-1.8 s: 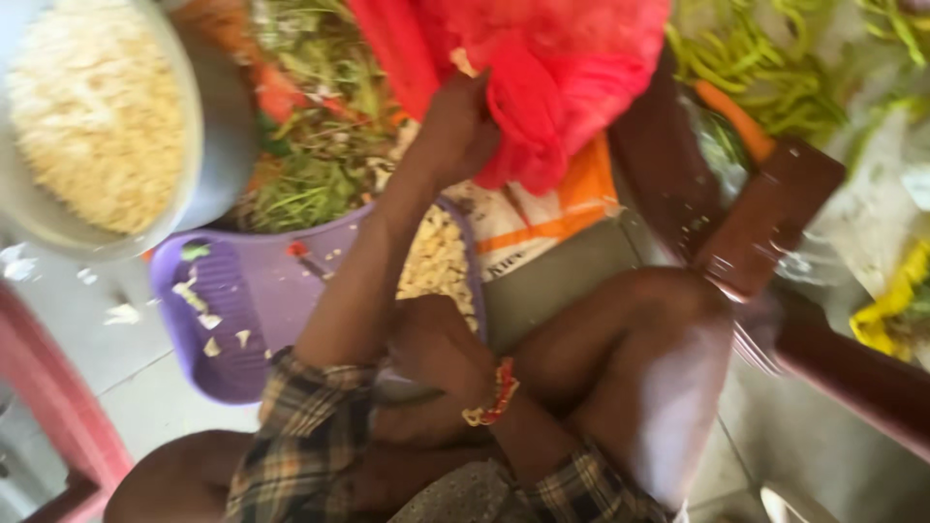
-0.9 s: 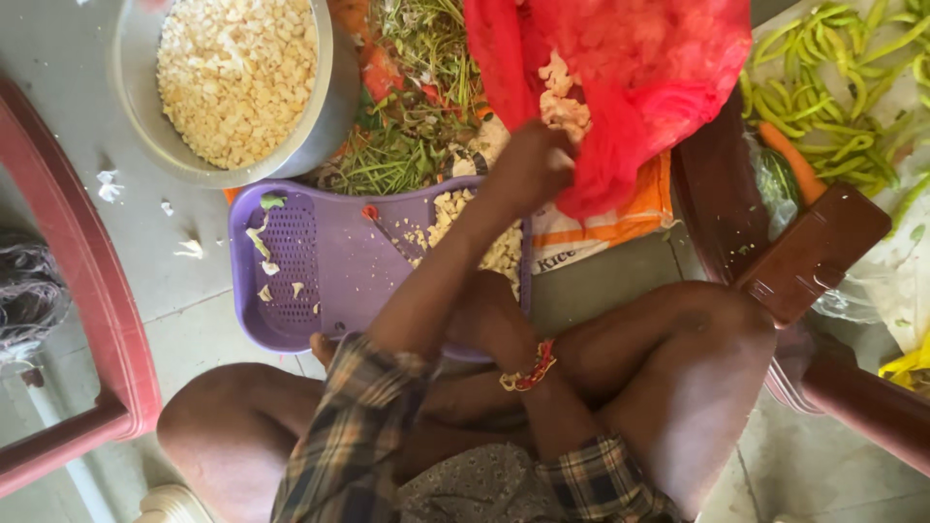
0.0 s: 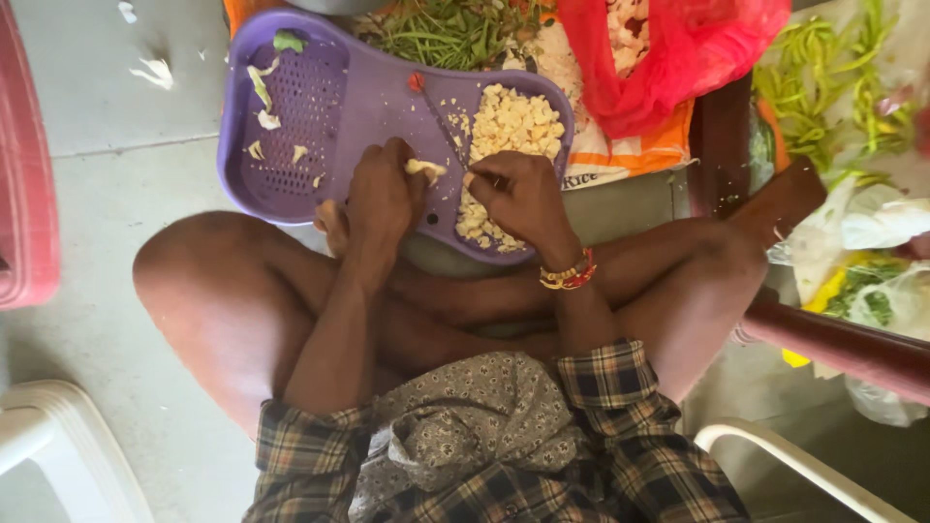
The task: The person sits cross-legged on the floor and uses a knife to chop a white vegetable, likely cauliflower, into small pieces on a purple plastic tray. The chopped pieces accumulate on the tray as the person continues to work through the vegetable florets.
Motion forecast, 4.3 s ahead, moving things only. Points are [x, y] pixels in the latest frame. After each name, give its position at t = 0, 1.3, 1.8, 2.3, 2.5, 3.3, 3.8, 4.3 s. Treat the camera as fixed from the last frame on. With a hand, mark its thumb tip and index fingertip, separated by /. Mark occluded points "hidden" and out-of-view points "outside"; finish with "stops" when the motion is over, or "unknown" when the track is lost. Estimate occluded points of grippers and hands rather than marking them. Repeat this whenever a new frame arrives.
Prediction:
knife with red pivot tip: [442, 128] [449, 126] [465, 126] [467, 126] [458, 122] [463, 111] [457, 120] [445, 128]
small cauliflower floret: [423, 170] [458, 165] [439, 157] [458, 154] [465, 153] [425, 139] [453, 152] [435, 146]
left hand: [424, 172]/[412, 156] [448, 178]/[454, 140] [432, 176]/[437, 124] [461, 157]/[464, 149] [450, 152]/[450, 154] [454, 161]/[452, 133] [445, 165]/[444, 125] [427, 161]/[436, 130]
right hand: [475, 183]/[475, 171] [475, 189]/[480, 190] [496, 172]/[498, 170] [510, 162]/[512, 160] [493, 173]/[494, 172] [502, 166]/[502, 166] [485, 173]/[487, 175] [469, 186]/[473, 187]

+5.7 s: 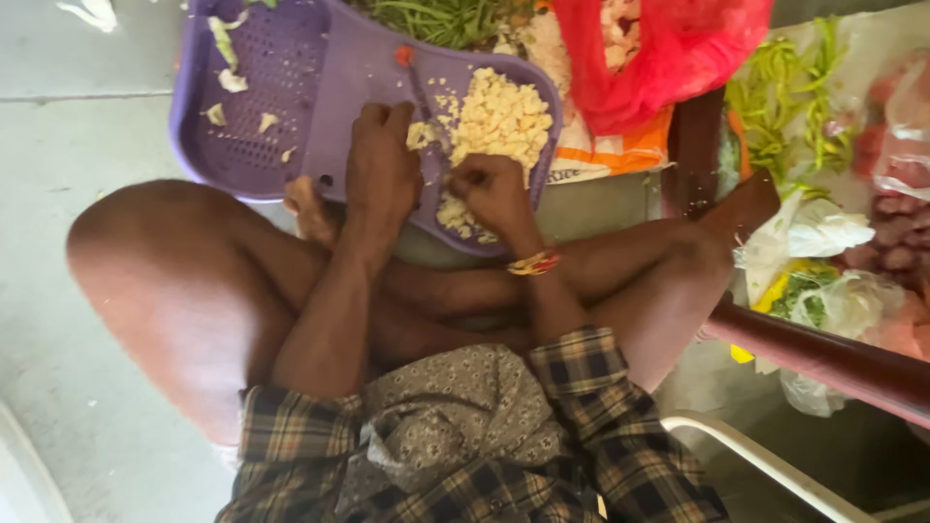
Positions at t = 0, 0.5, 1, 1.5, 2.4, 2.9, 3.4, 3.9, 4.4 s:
left hand: [403, 149]/[410, 107] [412, 137]/[427, 115] [421, 148]/[417, 102] [423, 139]/[433, 117] [409, 150]/[425, 117] [403, 146]/[401, 97] [409, 133]/[408, 79] [416, 146]/[418, 135] [430, 152]/[428, 135]
right hand: [449, 177]/[457, 181] [451, 181]/[452, 180] [469, 164]/[474, 173] [462, 175]/[466, 173] [467, 172]/[473, 179] [453, 176]/[457, 178] [449, 176]/[449, 178] [469, 166]/[476, 176] [458, 170]/[463, 171]

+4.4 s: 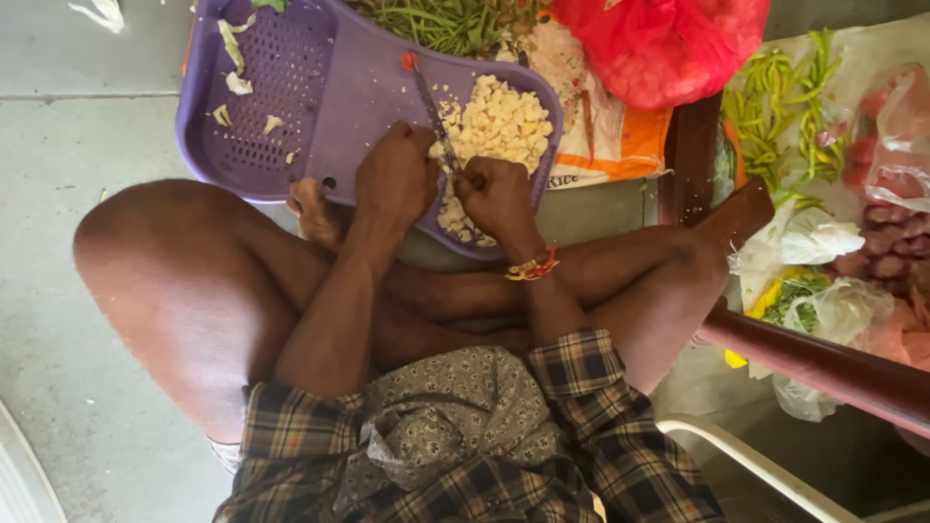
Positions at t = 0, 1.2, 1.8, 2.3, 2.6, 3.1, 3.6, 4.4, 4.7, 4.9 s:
red plastic bag: [663, 44] [663, 44] [663, 44] [663, 44] [663, 44] [663, 44] [663, 44] [663, 44] [663, 44] [680, 28]
small cauliflower floret: [437, 150] [424, 165] [426, 160] [422, 156] [420, 154] hidden hidden hidden hidden hidden
left hand: [430, 162]/[429, 145] [407, 170]/[412, 157] [408, 156]/[418, 138] [409, 150]/[406, 119] [401, 153]/[410, 113] [414, 153]/[411, 119] [426, 160]/[424, 138] [453, 142]/[464, 145] outside outside
right hand: [458, 180]/[462, 181] [452, 187]/[458, 194] [451, 186]/[459, 194] [441, 187]/[448, 190] [449, 180]/[458, 189] [440, 195]/[446, 199] [459, 184]/[464, 189] [492, 160]/[491, 156] [473, 187]/[473, 192] [477, 189]/[478, 195]

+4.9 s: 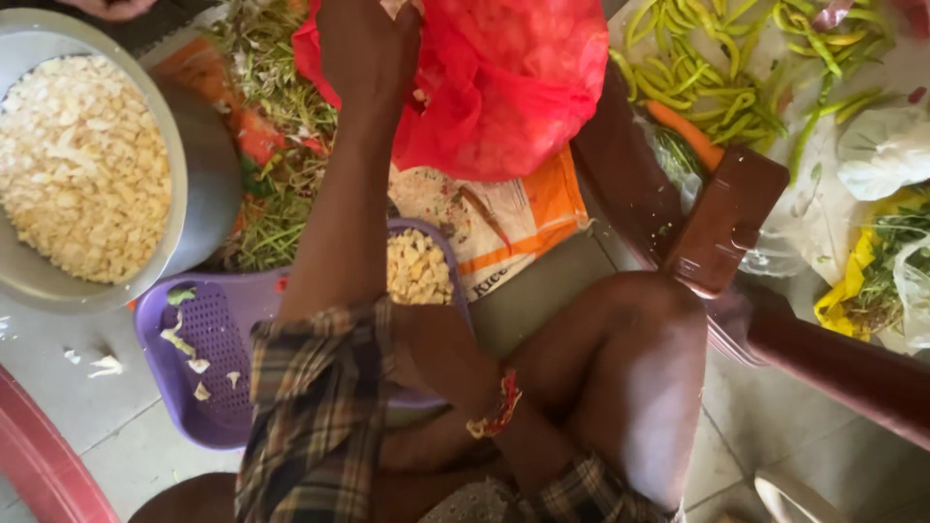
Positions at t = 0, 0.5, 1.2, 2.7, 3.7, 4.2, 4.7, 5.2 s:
knife with red pivot tip: hidden hidden hidden [311, 324] [313, 331] [311, 337] [296, 342] [307, 328]
red plastic bag: [487, 80] [460, 180] stops
large cauliflower floret: [398, 7] [319, 49] [319, 326] [285, 337] [300, 328] stops
cauliflower stem piece: hidden hidden hidden [330, 373] [345, 368] [340, 352] [341, 346] [334, 345]
left hand: [408, 13]/outside [286, 32]/[307, 42] [300, 352]/[288, 332] [306, 381]/[286, 351] [336, 374]/[337, 363] [341, 365]/[341, 365] [348, 358]/[342, 358] [342, 364]/[337, 356]
right hand: [396, 347]/[402, 349] [397, 361]/[399, 359] [386, 353]/[394, 348] [373, 353]/[385, 356] [367, 370]/[378, 371] [363, 379]/[373, 383] [347, 386]/[358, 387] [359, 375]/[368, 378]

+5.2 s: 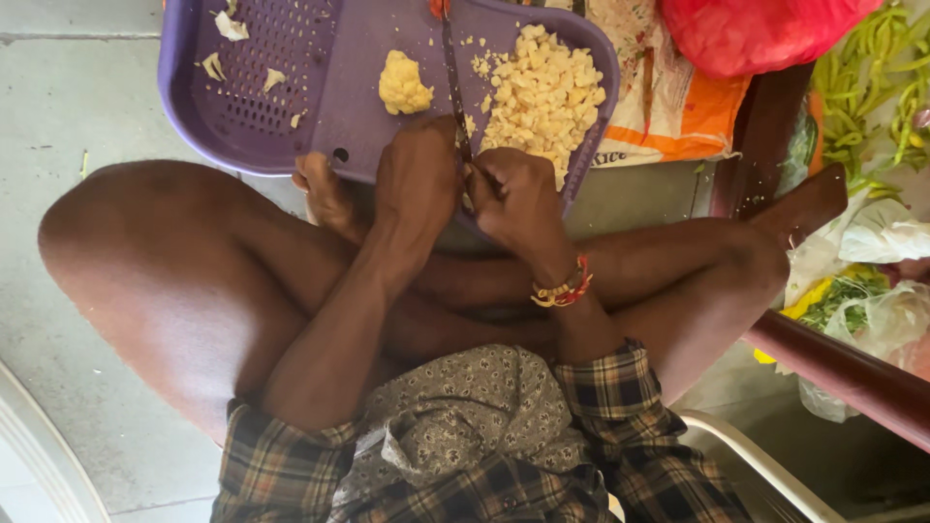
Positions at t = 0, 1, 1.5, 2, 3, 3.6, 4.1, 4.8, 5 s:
knife with red pivot tip: [455, 87] [486, 90] [466, 97] [458, 101] [452, 90] [448, 88] [440, 101] [467, 85] [469, 84]
cauliflower stem piece: [468, 126] [471, 138] [471, 155] [456, 133] [457, 126] [450, 131] hidden hidden hidden
left hand: [454, 153]/[452, 141] [448, 150]/[425, 138] [459, 165]/[455, 134] [442, 139]/[446, 118] [445, 135]/[444, 124] [439, 146]/[434, 125] [454, 163]/[462, 110] [439, 137]/[436, 112] [450, 138]/[445, 123]
right hand: [478, 173]/[483, 182] [515, 164]/[519, 174] [502, 177]/[505, 180] [486, 178]/[487, 183] [475, 179]/[483, 185] [463, 176]/[468, 180] [471, 187]/[466, 191] [502, 162]/[501, 169] [506, 152]/[509, 165]

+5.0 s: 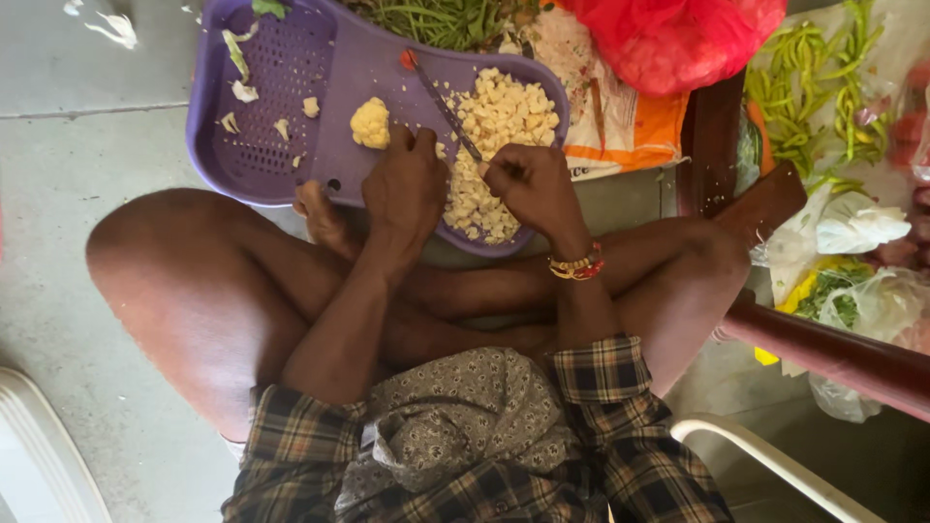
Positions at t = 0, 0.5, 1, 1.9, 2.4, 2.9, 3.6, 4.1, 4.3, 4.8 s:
left hand: [435, 161]/[430, 148] [428, 152]/[433, 148] [427, 156]/[432, 152] [427, 156]/[430, 149] [424, 142]/[432, 129] [443, 159]/[455, 149] [452, 149]/[441, 145] [440, 152]/[447, 147] [439, 154]/[452, 146] [430, 147]/[434, 142]
right hand: [484, 167]/[489, 179] [469, 181]/[477, 192] [459, 186]/[466, 191] [468, 181]/[472, 194] [472, 188]/[477, 198] [463, 191]/[471, 194] [486, 178]/[490, 182] [475, 182]/[481, 185] [480, 177]/[485, 182] [481, 175]/[488, 185]

